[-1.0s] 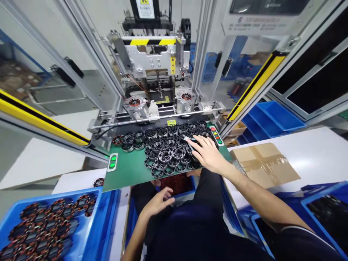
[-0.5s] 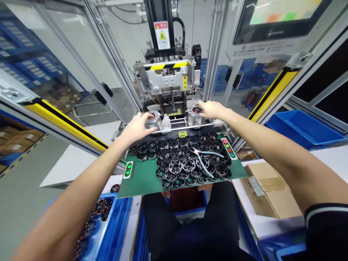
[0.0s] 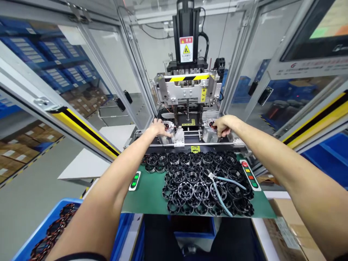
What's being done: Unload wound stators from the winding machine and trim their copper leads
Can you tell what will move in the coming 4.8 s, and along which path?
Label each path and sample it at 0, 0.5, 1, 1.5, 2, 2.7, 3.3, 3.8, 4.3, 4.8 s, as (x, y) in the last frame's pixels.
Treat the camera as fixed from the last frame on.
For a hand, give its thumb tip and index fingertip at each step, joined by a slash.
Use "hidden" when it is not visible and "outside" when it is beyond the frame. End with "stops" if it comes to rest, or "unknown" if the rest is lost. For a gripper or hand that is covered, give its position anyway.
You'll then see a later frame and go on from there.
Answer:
copper-wound stator: (166, 126) (154, 124) (140, 194) (140, 203) (142, 196) (145, 186) stops
copper-wound stator: (214, 125) (215, 126) (187, 140) (153, 183) (157, 181) stops
bare steel stator core: hidden hidden hidden hidden hidden (182, 211) outside outside outside (183, 224)
bare steel stator core: hidden hidden hidden hidden hidden (205, 218) outside (211, 259) (209, 259) (211, 196)
left hand: (171, 137)/(166, 131) (158, 134)/(151, 132) (148, 200)/(143, 199) (145, 207)/(141, 200) (160, 202)/(158, 191) (190, 226)/(183, 223) outside outside outside (189, 245)/(182, 239)
right hand: (213, 138)/(215, 136) (212, 139)/(215, 137) (186, 149)/(192, 147) (150, 195)/(150, 185) (204, 196)/(202, 184) (206, 225)/(215, 219) outside/(205, 220) outside/(203, 215) outside/(199, 222) (217, 199)/(206, 176)

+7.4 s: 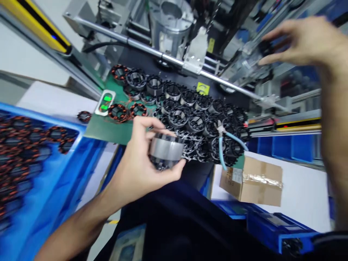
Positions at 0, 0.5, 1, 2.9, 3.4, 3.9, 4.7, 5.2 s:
copper-wound stator: (118, 113) (118, 113) (118, 113) (111, 122) (107, 124) (105, 125) (126, 172) (150, 193)
bare steel stator core: (166, 150) (149, 147) (167, 151) outside outside (170, 12) stops
left hand: (186, 161)/(162, 130) (170, 153)/(147, 128) (179, 172)/(154, 137) (123, 120)/(107, 114) (124, 124)/(99, 114) (121, 119)/(103, 114) (138, 170)/(132, 159) (163, 196)/(158, 173)

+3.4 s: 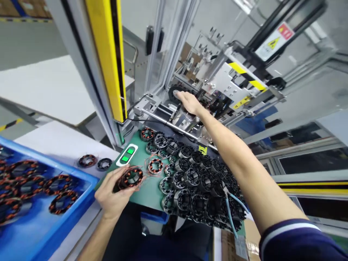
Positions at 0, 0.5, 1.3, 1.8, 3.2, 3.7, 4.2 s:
copper-wound stator: (130, 178) (130, 178) (141, 255) outside outside outside outside
bare steel stator core: (189, 102) (191, 110) (191, 110) (191, 110) hidden hidden hidden
left hand: (140, 177)/(126, 167) (139, 172)/(126, 165) (149, 241)/(140, 222) outside/(167, 245) outside unknown

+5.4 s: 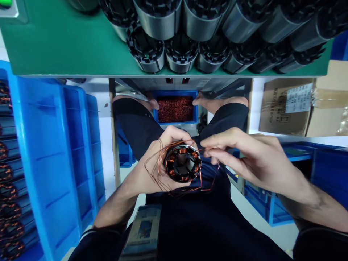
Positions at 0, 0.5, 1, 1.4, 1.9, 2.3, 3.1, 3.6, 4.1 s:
copper-wound stator: (183, 162) (169, 150) (181, 152) (162, 136) (188, 140) (174, 143) (181, 160) (182, 148) (181, 153)
left hand: (195, 183)/(191, 145) (196, 169)/(174, 135) (202, 169)/(189, 134) (182, 146)/(175, 128) (199, 167)/(196, 123) (200, 154)/(186, 132) (207, 176)/(201, 146) (210, 162)/(191, 132) (206, 171)/(191, 138)
right hand: (209, 156)/(200, 149) (222, 131)/(221, 134) (205, 156)/(202, 154) (197, 152)/(195, 156) (205, 165)/(209, 156) (193, 163)/(192, 164) (221, 154)/(227, 149) (213, 161)/(207, 158) unknown

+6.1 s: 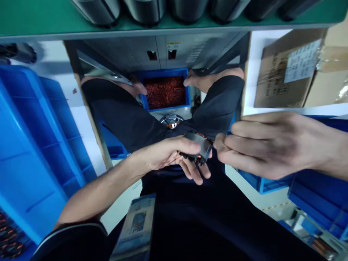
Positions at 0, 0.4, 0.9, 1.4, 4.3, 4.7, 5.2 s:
copper-wound stator: (196, 147) (201, 150) (146, 153) hidden hidden hidden hidden
copper-wound stator: hidden hidden hidden hidden (136, 124) (149, 120) (156, 119)
left hand: (213, 159)/(212, 159) (203, 155)/(213, 164) (156, 159)/(160, 146) unknown
right hand: (224, 145)/(237, 156) (215, 167)/(224, 170) unknown

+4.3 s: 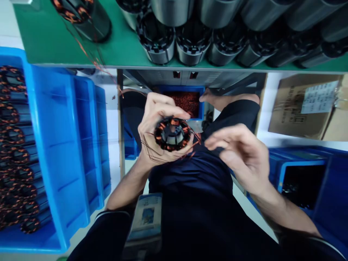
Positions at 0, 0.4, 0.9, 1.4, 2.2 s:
copper-wound stator: (173, 134) (185, 133) (187, 132) (189, 160) (185, 155)
left hand: (201, 147)/(183, 118) (190, 149)/(197, 119) (189, 141)/(194, 123) (213, 187)/(209, 131) (216, 169)/(193, 138)
right hand: (215, 157)/(214, 142) (205, 155)/(211, 157) (208, 185)/(207, 179) (220, 141)/(212, 142) (219, 169)/(208, 167)

